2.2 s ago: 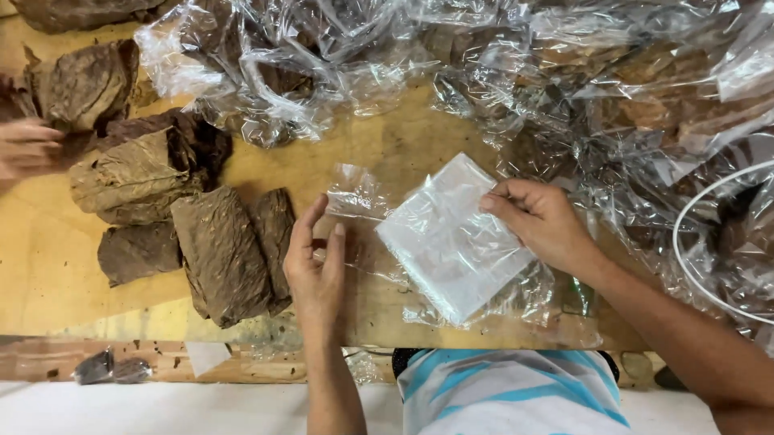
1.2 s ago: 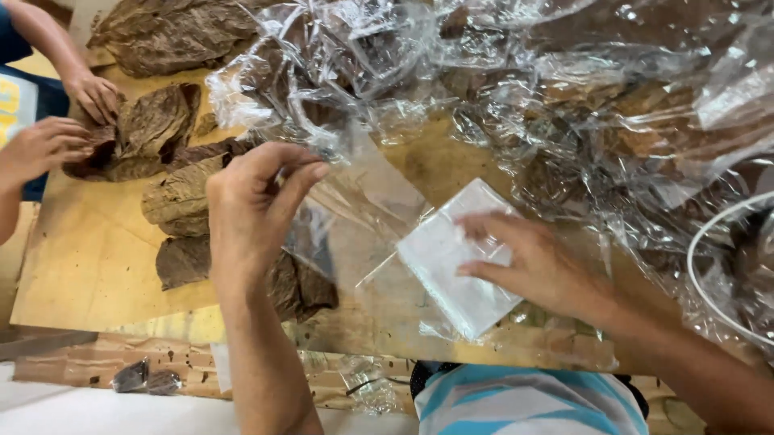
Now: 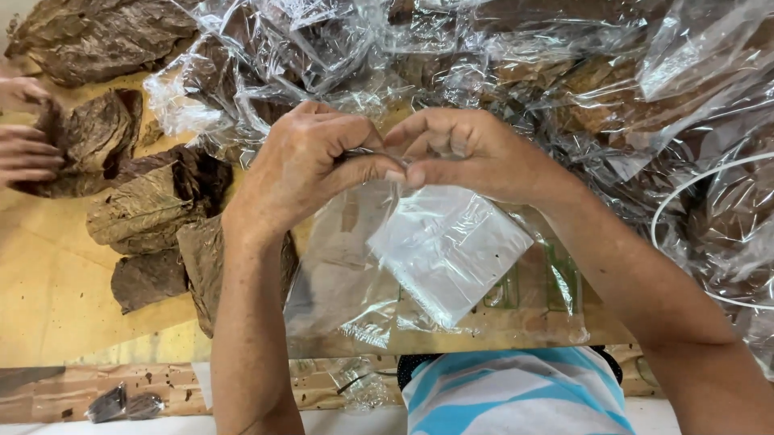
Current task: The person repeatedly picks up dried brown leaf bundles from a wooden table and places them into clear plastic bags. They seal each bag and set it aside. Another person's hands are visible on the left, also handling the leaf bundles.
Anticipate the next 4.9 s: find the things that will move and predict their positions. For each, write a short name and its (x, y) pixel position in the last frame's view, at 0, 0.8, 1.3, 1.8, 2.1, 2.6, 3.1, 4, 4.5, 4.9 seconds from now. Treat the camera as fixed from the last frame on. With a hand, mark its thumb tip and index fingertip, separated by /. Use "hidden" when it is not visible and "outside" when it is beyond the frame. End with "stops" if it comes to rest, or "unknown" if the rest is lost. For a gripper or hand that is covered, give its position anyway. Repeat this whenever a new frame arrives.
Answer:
tan folded leaf bundle: (208, 268) (208, 268) (208, 268) (208, 268) (208, 268) (239, 253) (235, 263) (400, 255) (400, 259) (403, 240)
clear plastic bag: (357, 254) (383, 123) (414, 177) (446, 195) (455, 178) (452, 169) (453, 158) (443, 154) (404, 189) (409, 190)
left hand: (398, 180)/(376, 165) (418, 184)/(389, 154) (365, 189)/(361, 194) (392, 211)/(386, 198) (221, 261)/(184, 262) (268, 285)/(229, 269) (255, 290)/(230, 272) (404, 262)/(386, 230) (394, 275)/(389, 249) (401, 271)/(394, 256)
right hand: (411, 176)/(386, 146) (429, 146)/(424, 143) (474, 148)/(464, 158) (476, 171)/(488, 165) (442, 240)/(439, 214) (444, 240)/(432, 203) (438, 216)/(436, 207) (392, 220)/(397, 207) (413, 262)/(421, 246) (394, 269)/(393, 269)

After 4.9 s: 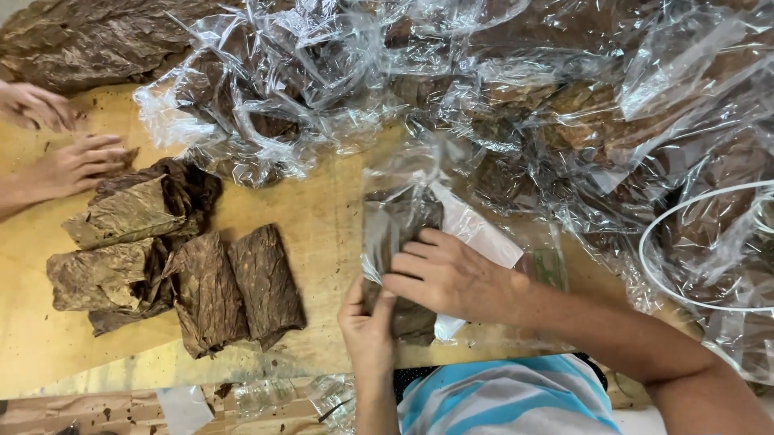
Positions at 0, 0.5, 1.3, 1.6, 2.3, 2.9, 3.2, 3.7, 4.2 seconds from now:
tan folded leaf bundle: (400, 254) (386, 269) (381, 276) (380, 263) (396, 245) (398, 242) (385, 241) (379, 239) (374, 235)
clear plastic bag: (405, 205) (389, 215) (415, 238) (384, 211) (381, 199) (388, 227) (382, 230) (382, 228) (372, 229)
left hand: (395, 286)/(389, 271) (371, 289)/(373, 288) (364, 285)/(378, 283) (372, 289)/(370, 268) (410, 294)/(372, 255) (411, 281)/(368, 251) (384, 293)/(362, 259) (363, 280)/(365, 262) (376, 285)/(352, 269)
right hand: (391, 283)/(390, 283) (426, 249)/(424, 232) (427, 289)/(426, 283) (419, 257)/(416, 240) (390, 253)/(375, 240) (413, 326)/(399, 315) (429, 311)/(423, 262) (424, 279)/(419, 276) (409, 318)/(411, 313)

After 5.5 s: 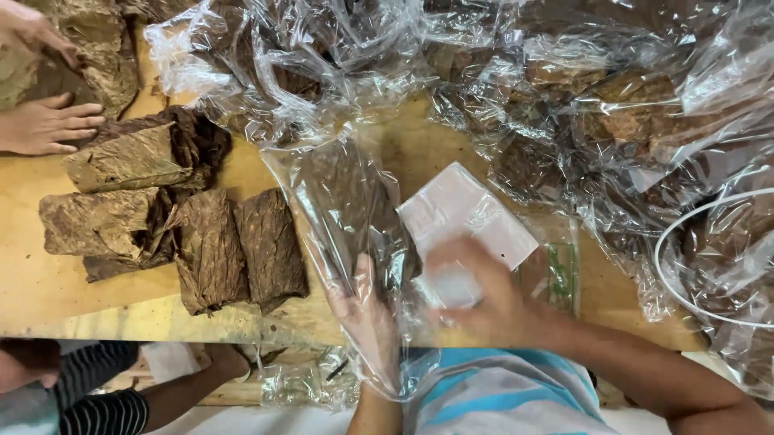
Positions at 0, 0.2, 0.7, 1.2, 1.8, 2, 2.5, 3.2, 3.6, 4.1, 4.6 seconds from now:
tan folded leaf bundle: (351, 217) (367, 218) (289, 41) hidden hidden hidden hidden outside stops
dark brown folded leaf bundle: (270, 249) (270, 249) (270, 249) (270, 249) (338, 238) (346, 232) (366, 210) (363, 202) stops
clear plastic bag: (356, 248) (366, 246) (315, 90) hidden hidden hidden hidden outside stops
clear plastic bag: hidden hidden hidden hidden (452, 247) (452, 247) (452, 247) (454, 245) (433, 233) (393, 210) (389, 205)
left hand: (367, 259)/(318, 243) (373, 264)/(333, 246) (418, 286)/(364, 238) (282, 294)/(265, 280) (374, 285)/(348, 262) (387, 279)/(354, 248) (440, 278)/(432, 277) (468, 252)/(456, 263) (373, 226)/(382, 243) (243, 178)/(260, 193) (259, 177)/(284, 189)
right hand: (425, 332)/(425, 278) (402, 279)/(410, 205) (369, 63)/(356, 27) (374, 28)/(383, 8) (487, 246)/(479, 215) (486, 238)/(479, 223) (468, 288)/(454, 255) (499, 231)/(494, 216) (502, 229)/(495, 217) (521, 172)/(513, 171) (510, 177)/(515, 185)

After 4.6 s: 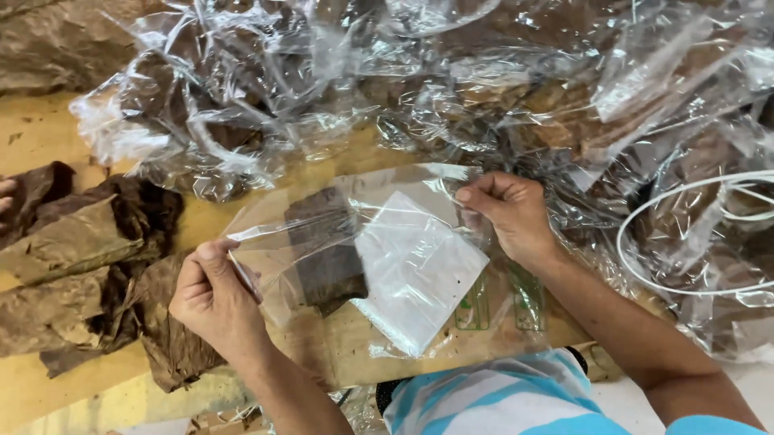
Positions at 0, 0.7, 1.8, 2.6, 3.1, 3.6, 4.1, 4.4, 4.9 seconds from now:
clear plastic bag: (351, 236) (288, 234) (398, 274) (414, 274) (401, 281) (408, 273) (408, 265) (398, 259) (354, 208)
left hand: (207, 240)/(237, 245) (92, 276)/(130, 296) (437, 242)/(420, 239) (437, 236)/(431, 226) (435, 207)/(424, 228) (452, 231)/(428, 224) (428, 228)/(412, 227) (429, 271)/(405, 222) (440, 260)/(415, 239)
right hand: (460, 190)/(467, 196) (447, 208)/(464, 159) (473, 237)/(465, 231) (460, 228)/(452, 219) (448, 224)/(455, 241) (441, 237)/(440, 234) (443, 243)/(432, 204) (439, 220)/(444, 215) (436, 229)/(436, 224)

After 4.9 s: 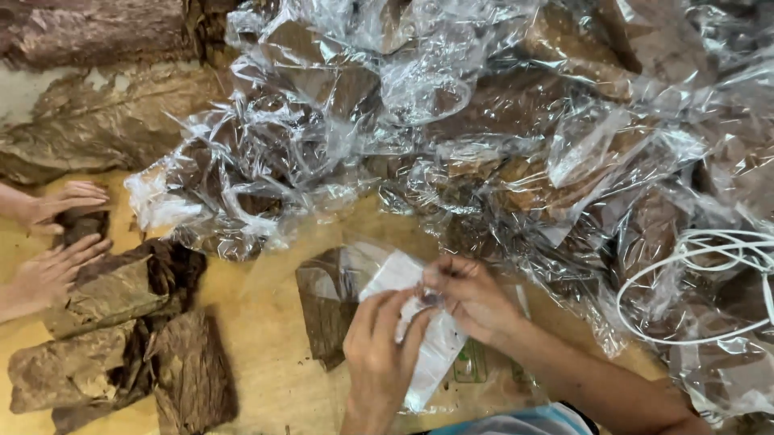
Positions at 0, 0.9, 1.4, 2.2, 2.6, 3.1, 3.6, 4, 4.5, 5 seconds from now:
dark brown folded leaf bundle: (328, 306) (328, 306) (328, 306) (328, 306) (328, 306) (328, 306) (328, 306) (328, 306) (340, 299) (241, 385)
clear plastic bag: (357, 266) (399, 312) (392, 278) (400, 272) (414, 262) (443, 273) (399, 274) (400, 292) (406, 285) (373, 266)
left hand: (431, 309)/(407, 289) (357, 310)/(360, 306) (352, 298)/(366, 300) (440, 312)/(438, 304) (484, 346)/(486, 342) (404, 286)/(387, 268) (335, 214)/(337, 223) (347, 301)/(297, 319) (360, 303)/(319, 291) (277, 390)/(240, 353)
right hand: (428, 282)/(428, 278) (434, 295)/(426, 306) (421, 290)/(435, 258) (423, 264)/(405, 260) (431, 233)/(401, 214) (402, 290)/(391, 229) (449, 371)/(430, 334) (479, 347)/(460, 324) (450, 335)/(445, 332) (396, 304)/(391, 290)

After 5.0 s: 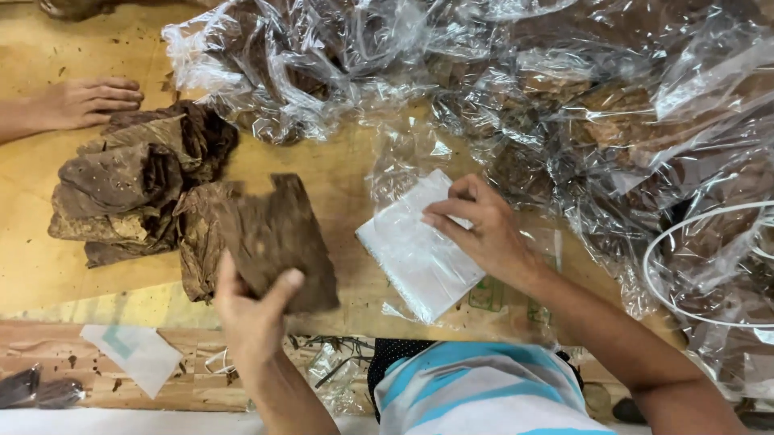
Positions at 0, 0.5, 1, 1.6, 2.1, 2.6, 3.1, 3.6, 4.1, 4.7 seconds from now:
dark brown folded leaf bundle: (278, 247) (369, 267) (391, 291) (392, 257) (403, 244) (389, 239) (400, 232) (397, 225) (396, 213) (354, 225)
clear plastic bag: (411, 181) (386, 172) (395, 174) (394, 187) (386, 174) (370, 195) (391, 194) (391, 184) (405, 192) (385, 246)
left hand: (300, 272)/(267, 231) (386, 287)/(371, 244) (411, 294)/(393, 241) (393, 264)/(383, 239) (413, 264)/(402, 236) (390, 261)/(377, 249) (396, 254)/(388, 232) (410, 265)/(400, 250) (405, 251)/(400, 224) (376, 244)/(332, 218)
right hand: (429, 223)/(427, 208) (397, 220)/(392, 203) (411, 236)/(398, 226) (423, 269)/(406, 267) (401, 257)/(391, 225) (424, 270)/(427, 230) (445, 275)/(446, 273) (450, 255)/(454, 230) (440, 305)/(437, 303) (432, 326)/(444, 322)

